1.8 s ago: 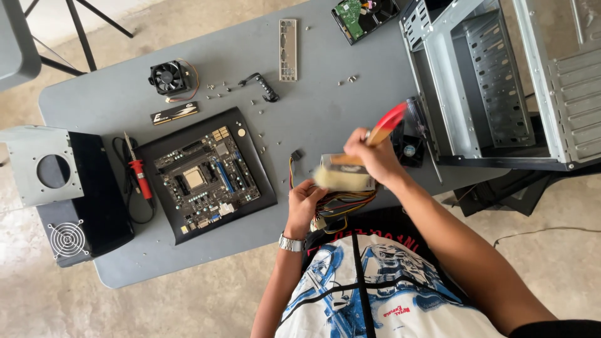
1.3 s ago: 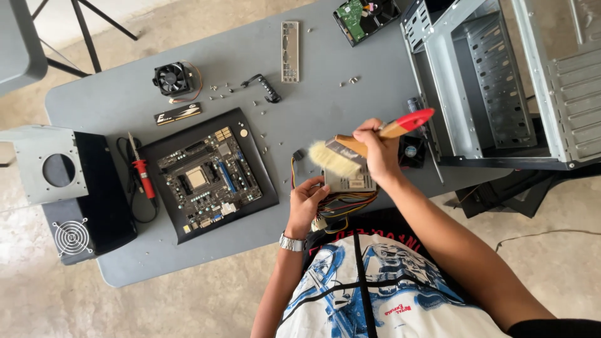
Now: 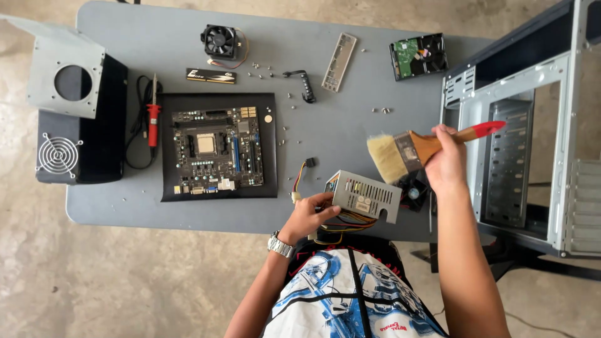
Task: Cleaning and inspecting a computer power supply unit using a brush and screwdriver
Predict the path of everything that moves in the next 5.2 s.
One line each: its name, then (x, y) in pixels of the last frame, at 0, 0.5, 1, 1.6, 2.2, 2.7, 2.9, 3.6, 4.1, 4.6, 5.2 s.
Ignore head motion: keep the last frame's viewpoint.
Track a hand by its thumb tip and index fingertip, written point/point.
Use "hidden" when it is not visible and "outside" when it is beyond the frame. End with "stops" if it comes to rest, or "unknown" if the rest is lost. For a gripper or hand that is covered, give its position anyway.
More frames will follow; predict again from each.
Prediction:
wooden paintbrush with red tip: (427, 146) (386, 149) stops
power supply unit with coloured cables: (364, 197) (364, 197) (355, 200) (349, 193) (344, 199) (345, 201) (346, 198) (356, 201) stops
left hand: (339, 209)/(335, 197) (341, 219)/(337, 201) (343, 249)/(331, 208) (357, 220)/(346, 213) (351, 188)/(342, 181) (340, 128)/(344, 121) (268, 150)/(273, 148) (313, 193)/(311, 183) (304, 189)/(301, 191) (292, 194)/(288, 190) (293, 180)/(291, 178)
right hand: (439, 124)/(442, 131) (382, 130)/(404, 128) (365, 234)/(360, 187) (382, 182)/(356, 170) (382, 186)/(366, 163) (374, 164)/(377, 165) (395, 163)/(398, 170) (444, 169)/(420, 185) (437, 167)/(415, 181) (431, 165)/(412, 179) (430, 164)/(413, 179)

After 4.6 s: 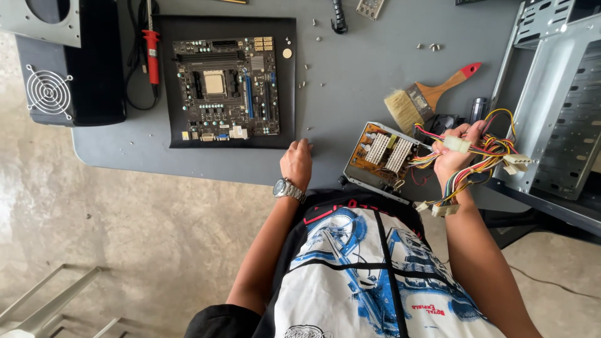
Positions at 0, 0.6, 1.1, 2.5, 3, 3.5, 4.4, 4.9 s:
left hand: (311, 146)/(307, 141) (313, 130)/(311, 127) (313, 151)/(298, 131) (321, 139)/(314, 130) (302, 130)/(300, 123) (322, 101)/(315, 96) (366, 144)/(351, 132) (353, 162)/(348, 161)
right hand: (485, 123)/(456, 138) (484, 122)/(457, 138) (482, 121)/(454, 137) (421, 119)/(425, 122) (439, 104)/(433, 128) (416, 110)/(419, 119) (387, 144)/(403, 115) (410, 159)/(407, 146)

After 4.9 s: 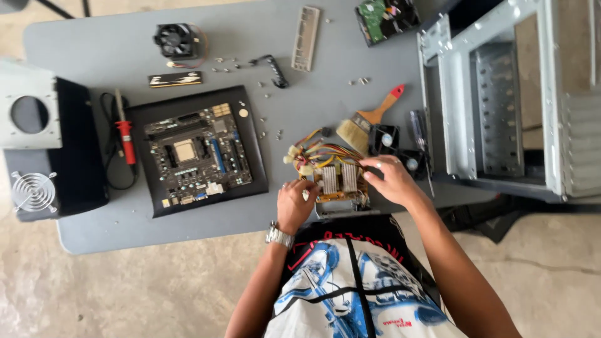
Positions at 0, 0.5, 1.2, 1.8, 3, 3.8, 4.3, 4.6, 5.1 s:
power supply unit with coloured cables: (339, 185) (336, 185) (338, 187) (338, 186) (348, 184) (353, 184) (359, 182) (366, 182) (351, 183)
small black cable grommet: hidden hidden hidden hidden hidden (383, 181) (380, 190) (383, 191) (401, 174)
left hand: (320, 189)/(315, 189) (300, 212)/(295, 209) (314, 210)/(311, 211) (312, 217)/(304, 203) (373, 210)/(371, 209) (374, 186)/(366, 179) (380, 186)/(376, 181) (384, 188)/(383, 180) (341, 187)/(339, 179)
right hand: (366, 173)/(360, 163) (365, 165)/(363, 156) (359, 218)/(360, 208) (344, 218)/(341, 200) (372, 218)/(373, 214) (382, 190)/(386, 180) (384, 197)/(379, 186) (384, 198)/(380, 189) (403, 182)/(396, 172)

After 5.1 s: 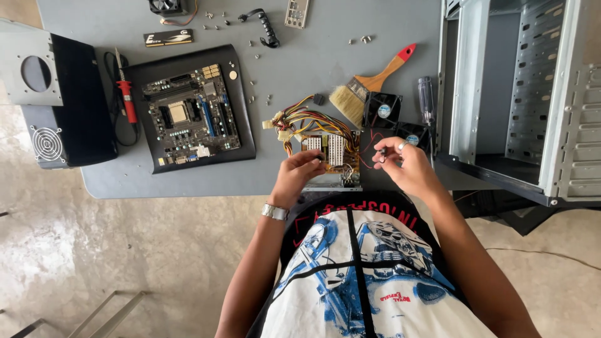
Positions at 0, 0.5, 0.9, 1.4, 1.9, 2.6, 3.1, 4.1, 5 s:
small black cable grommet: (383, 152) (349, 160) (360, 150) (372, 126) (354, 130) (351, 133) (351, 136) hidden hidden
left hand: (318, 160)/(319, 152) (338, 162)/(339, 152) (351, 159)/(334, 153) (339, 148)/(337, 125) (344, 145)/(344, 135) (345, 143)/(343, 133) (347, 138)/(347, 134) (344, 143)/(339, 139) (336, 127)/(339, 117)
right hand: (383, 162)/(377, 149) (367, 169)/(358, 159) (362, 154)/(364, 147) (371, 133)/(378, 126) (354, 139)/(359, 129) (352, 138)/(352, 131) (342, 145)/(349, 134) (342, 149)/(354, 140) (337, 145)/(352, 139)

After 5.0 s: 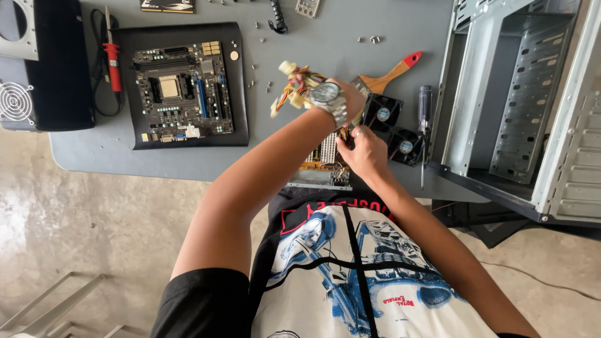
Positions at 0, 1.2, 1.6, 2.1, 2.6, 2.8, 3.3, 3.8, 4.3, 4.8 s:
small black cable grommet: hidden hidden hidden hidden (371, 150) (367, 149) (357, 138) (352, 135) (349, 134) (357, 138)
left hand: (337, 123)/(341, 113) (356, 121)/(346, 111) (356, 124)/(344, 121) (352, 131)/(343, 126) (350, 121)/(341, 119) (350, 122)/(342, 120) (352, 124)/(341, 121) stops
right hand: (336, 140)/(352, 136) (341, 136)/(355, 144) (344, 139)/(355, 140) (346, 137)/(356, 135) (369, 155)/(374, 147) (360, 153)/(363, 148) (352, 149)/(361, 140) (349, 143)/(361, 135) (348, 140)/(359, 134) (361, 141)/(366, 133)

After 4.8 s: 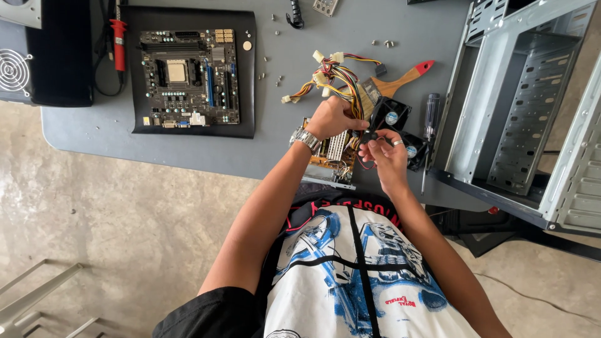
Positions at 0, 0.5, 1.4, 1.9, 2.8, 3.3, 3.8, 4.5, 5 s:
small black cable grommet: (366, 137) (378, 141) (367, 133) (361, 134) (359, 136) (355, 144) stops
left hand: (367, 124)/(352, 120) (366, 125)/(351, 120) (365, 124)/(351, 119) (365, 124)/(351, 120) (357, 131)/(353, 125) (351, 142)/(353, 127) (350, 151)/(349, 137) stops
right hand: (370, 141)/(375, 134) (380, 145)/(385, 137) (365, 140)/(374, 130) (359, 140)/(368, 135) (360, 142)/(367, 134) (355, 149)/(362, 141) (350, 154)/(360, 144) (354, 153)/(363, 144) (352, 149)/(361, 141)

